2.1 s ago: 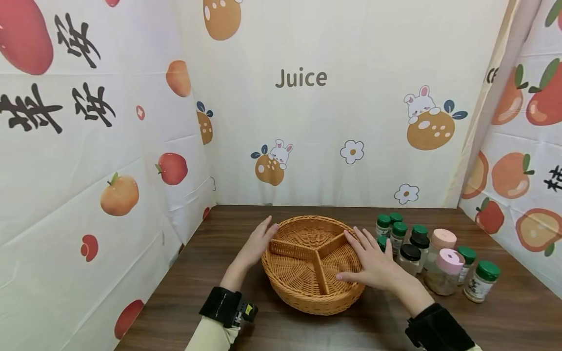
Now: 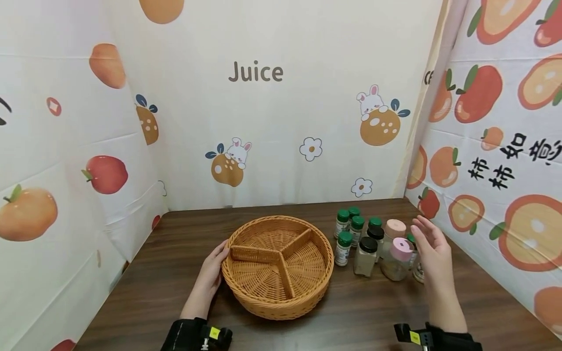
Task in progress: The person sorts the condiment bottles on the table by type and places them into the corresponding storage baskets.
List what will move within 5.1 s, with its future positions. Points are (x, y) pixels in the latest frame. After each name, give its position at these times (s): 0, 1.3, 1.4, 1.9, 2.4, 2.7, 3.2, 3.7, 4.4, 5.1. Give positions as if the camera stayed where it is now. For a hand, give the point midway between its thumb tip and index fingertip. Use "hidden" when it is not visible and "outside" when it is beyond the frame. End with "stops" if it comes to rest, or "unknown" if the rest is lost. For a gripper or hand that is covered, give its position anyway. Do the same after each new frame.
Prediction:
clear bottle with lilac-pink cap: (398, 259) (399, 256) (400, 253) (411, 245) (406, 241) (395, 239) (384, 239) (377, 241) (349, 238) (319, 237)
right hand: (419, 221) (411, 244) (413, 241) (424, 229) (420, 224) (410, 223) (398, 223) (390, 224) (359, 222) (324, 221)

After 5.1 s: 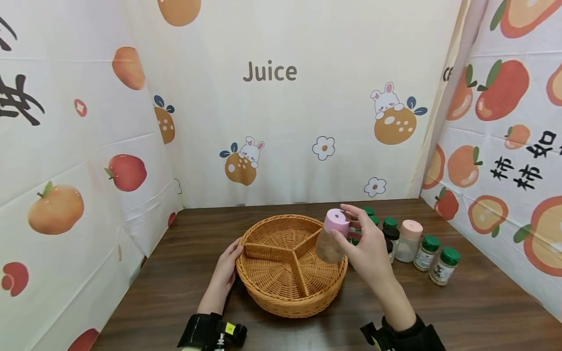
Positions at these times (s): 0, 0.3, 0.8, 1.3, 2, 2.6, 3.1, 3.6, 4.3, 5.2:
clear bottle with lilac-pink cap: (333, 236) (319, 239) (301, 243) (290, 248) (283, 258) (281, 265) stops
right hand: (338, 220) (322, 223) (302, 227) (290, 235) (283, 248) (285, 254) (304, 245) (327, 238) (339, 243) (353, 246)

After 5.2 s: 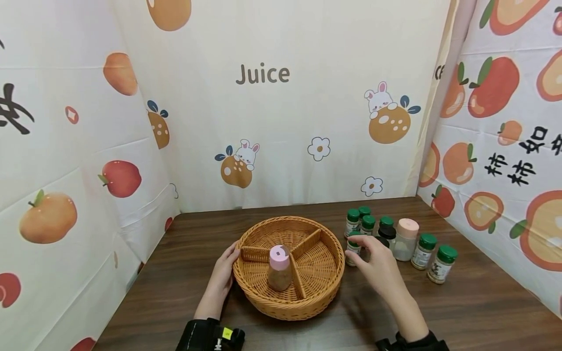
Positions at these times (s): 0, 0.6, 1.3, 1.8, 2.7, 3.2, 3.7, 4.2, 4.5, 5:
black-lidded jar of tan seasoning: (376, 256) (376, 256) (376, 256) (377, 257) (378, 259) (377, 259) (376, 259) (374, 257) (373, 256) (364, 253)
right hand: (349, 246) (366, 240) (380, 240) (381, 241) (381, 245) (380, 246) (380, 244) (378, 242) (375, 240) (367, 239)

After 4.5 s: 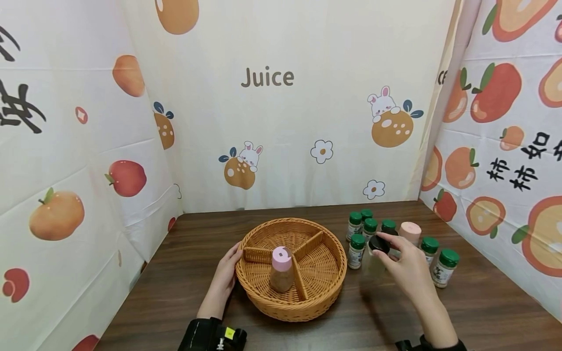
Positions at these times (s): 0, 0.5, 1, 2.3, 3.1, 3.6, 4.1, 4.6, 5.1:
black-lidded jar of tan seasoning: (375, 257) (367, 254) (348, 252) (320, 268) (314, 278) stops
right hand: (377, 243) (369, 241) (350, 237) (318, 258) (309, 271) (310, 273) (309, 273) (313, 272) (320, 273)

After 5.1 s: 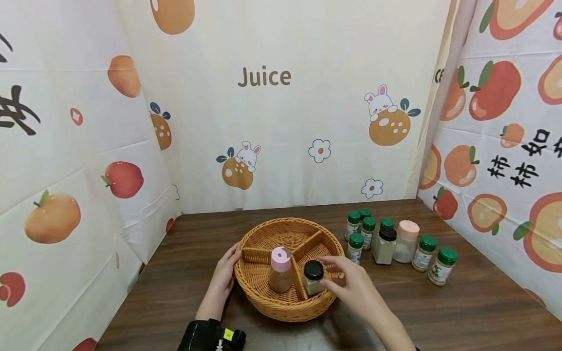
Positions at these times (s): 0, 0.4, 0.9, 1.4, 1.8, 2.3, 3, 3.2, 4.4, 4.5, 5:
right hand: (320, 273) (328, 273) (336, 274) (345, 272) (353, 271) (365, 267) (380, 265) (384, 263) (390, 239) stops

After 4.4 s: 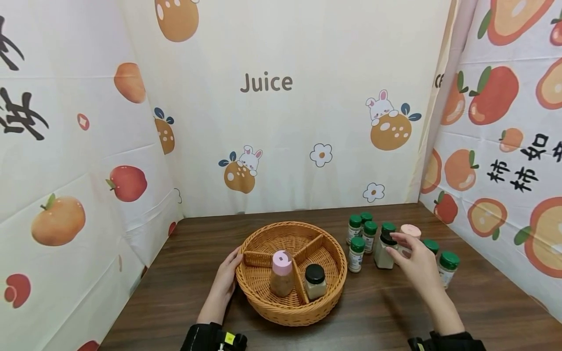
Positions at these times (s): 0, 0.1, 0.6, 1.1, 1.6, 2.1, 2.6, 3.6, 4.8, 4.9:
black-lidded jar of white seasoning: (385, 251) (385, 251) (385, 251) (385, 251) (386, 253) (387, 255) (385, 257) (358, 252) (332, 259) (332, 259)
right hand: (391, 242) (391, 241) (389, 241) (387, 241) (388, 243) (389, 244) (389, 244) (361, 239) (332, 251) (331, 251)

